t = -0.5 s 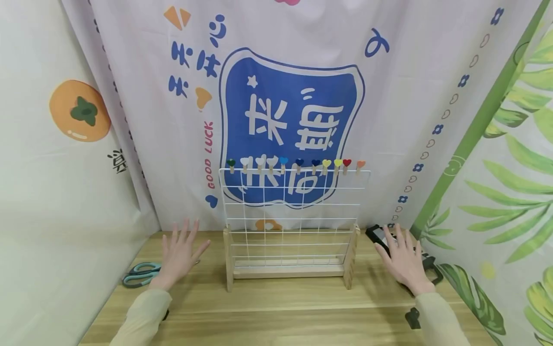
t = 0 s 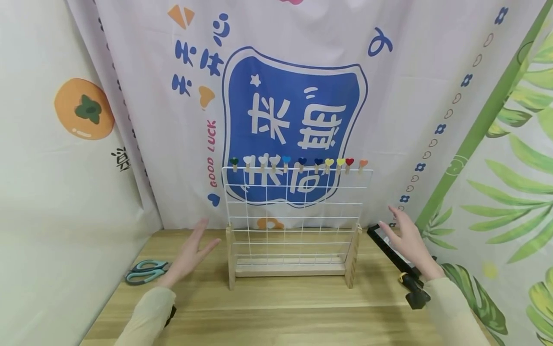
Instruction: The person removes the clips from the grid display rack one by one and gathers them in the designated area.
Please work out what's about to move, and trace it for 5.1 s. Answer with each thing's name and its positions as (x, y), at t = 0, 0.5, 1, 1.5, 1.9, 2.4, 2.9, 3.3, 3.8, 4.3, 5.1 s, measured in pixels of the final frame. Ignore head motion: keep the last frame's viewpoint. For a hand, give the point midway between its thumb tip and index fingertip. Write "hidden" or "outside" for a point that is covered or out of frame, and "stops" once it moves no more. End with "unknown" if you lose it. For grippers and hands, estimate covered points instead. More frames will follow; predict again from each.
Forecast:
left hand: (205, 229) (217, 231) (224, 237) (226, 242) stops
right hand: (377, 213) (377, 181) (366, 155) (345, 141) (326, 144) (298, 145) (270, 150) (253, 154) (233, 158) (225, 163) (225, 159)

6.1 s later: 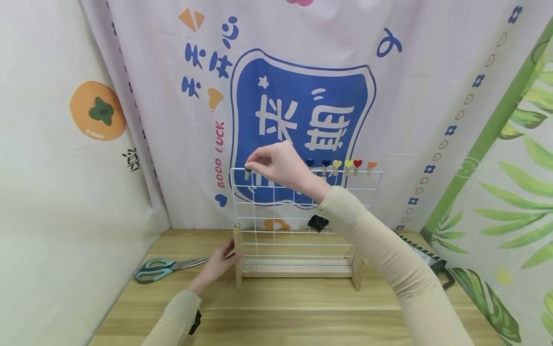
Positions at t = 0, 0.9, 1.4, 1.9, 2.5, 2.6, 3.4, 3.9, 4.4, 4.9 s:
green heart wooden clip: (248, 173) (266, 241) (267, 277) (268, 300) (264, 310) stops
right hand: (240, 168) (258, 237) (259, 270) (260, 294) (257, 301) (257, 301) (255, 301) (258, 287) (261, 239) (262, 182)

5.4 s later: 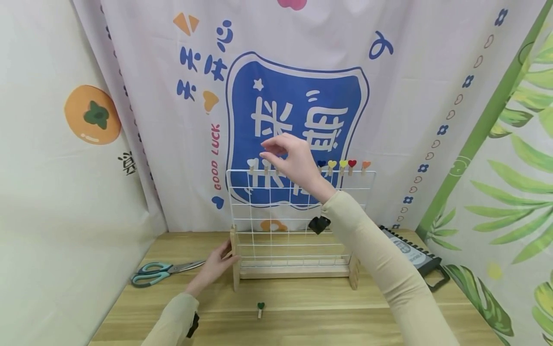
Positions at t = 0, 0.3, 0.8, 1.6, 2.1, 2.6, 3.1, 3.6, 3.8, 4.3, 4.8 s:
white heart wooden clip: (252, 166) (252, 166) (252, 167) (253, 167) (253, 163) (260, 192) (269, 243) (273, 275) (275, 289) (273, 306) (271, 309)
right hand: (254, 152) (249, 153) (243, 162) (243, 162) (246, 158) (253, 188) (260, 238) (264, 272) (266, 285) (265, 298) (264, 303)

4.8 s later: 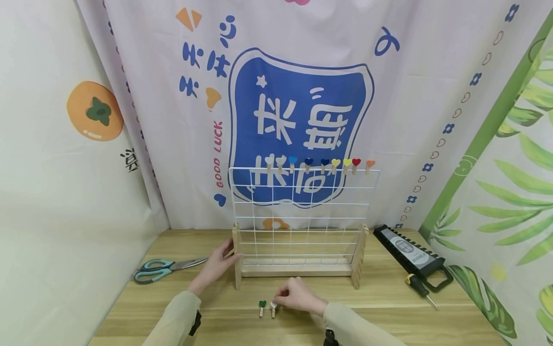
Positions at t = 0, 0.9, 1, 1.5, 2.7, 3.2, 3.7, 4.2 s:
right hand: (266, 301) (266, 301) (266, 301) (268, 275) (261, 155) (259, 162) (258, 160) (261, 157)

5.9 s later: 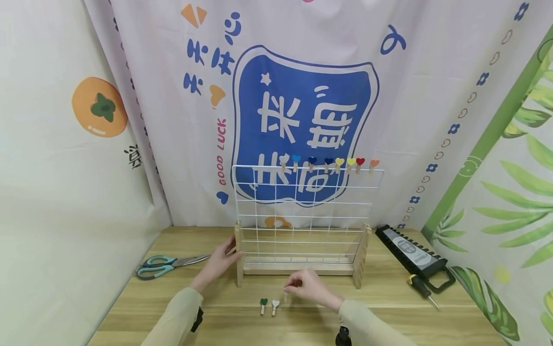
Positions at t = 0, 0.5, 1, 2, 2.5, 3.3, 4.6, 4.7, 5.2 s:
white heart wooden clip: (286, 294) (286, 305) stops
white heart wooden clip: (284, 162) (284, 162) (284, 162) (284, 162) (284, 162) (283, 163) (286, 176) (288, 184) (294, 242)
right hand: (277, 289) (276, 298) (275, 300) (278, 276) (281, 205) (274, 156) (276, 174) (278, 182) (284, 239)

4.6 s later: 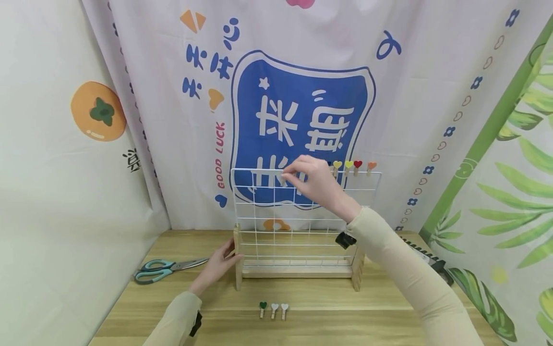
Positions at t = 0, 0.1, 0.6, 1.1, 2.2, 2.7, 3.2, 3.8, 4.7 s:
white heart wooden clip: (284, 179) (286, 186) (293, 244) (294, 292) (294, 310) stops
right hand: (275, 176) (277, 185) (283, 241) (285, 287) (285, 304) (285, 303) (288, 280) (290, 193) (285, 161)

